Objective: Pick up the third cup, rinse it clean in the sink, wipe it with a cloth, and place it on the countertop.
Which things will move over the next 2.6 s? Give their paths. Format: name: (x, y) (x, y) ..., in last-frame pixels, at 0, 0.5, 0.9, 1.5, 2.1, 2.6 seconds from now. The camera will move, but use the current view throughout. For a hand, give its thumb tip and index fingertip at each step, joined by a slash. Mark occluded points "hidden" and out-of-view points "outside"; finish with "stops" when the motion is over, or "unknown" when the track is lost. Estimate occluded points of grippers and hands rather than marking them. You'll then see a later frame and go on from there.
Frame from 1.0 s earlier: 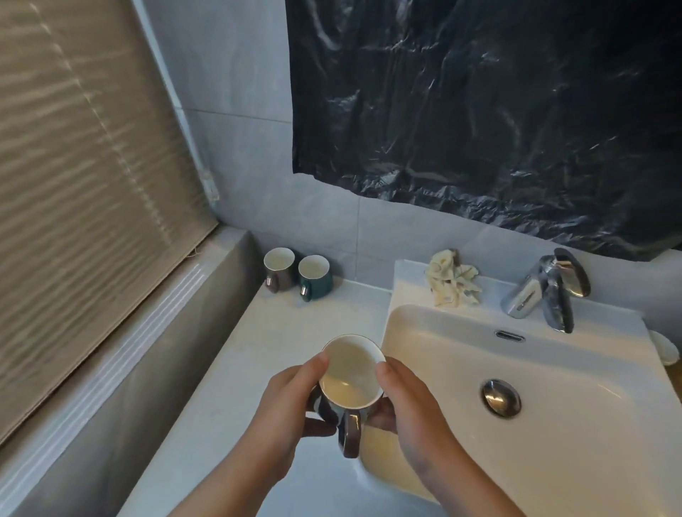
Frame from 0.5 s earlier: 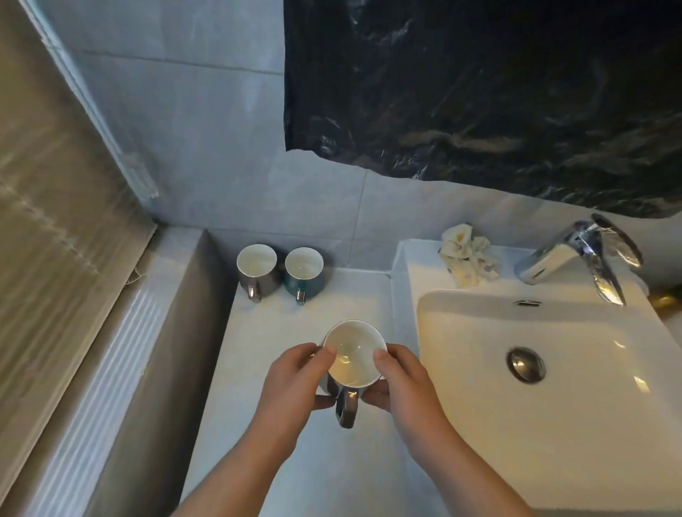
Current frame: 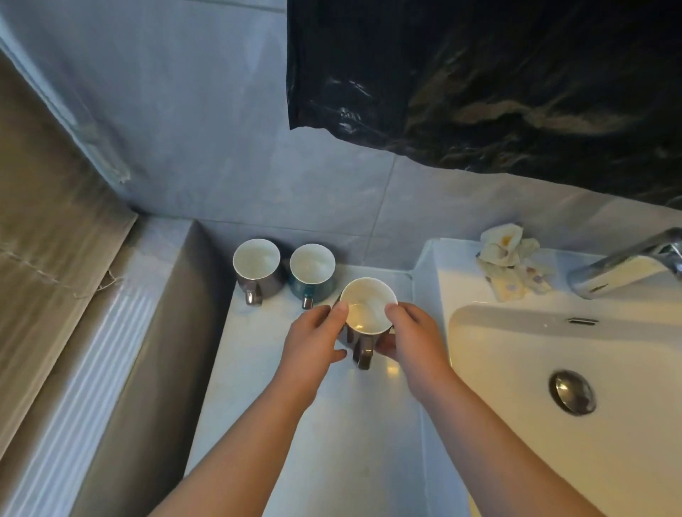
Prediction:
gray mug with white interior: (367, 314) (366, 283) (369, 276) stops
left hand: (338, 298)/(344, 306) (308, 293)/(295, 286) (305, 295)/(311, 308) (308, 297)/(311, 311) (266, 306)/(256, 285) (263, 300)/(244, 268)
right hand: (387, 310)/(377, 307) (385, 276)/(375, 281) (388, 296)/(389, 287) (385, 272)/(385, 281) (309, 304)/(320, 298) (303, 297)/(316, 291)

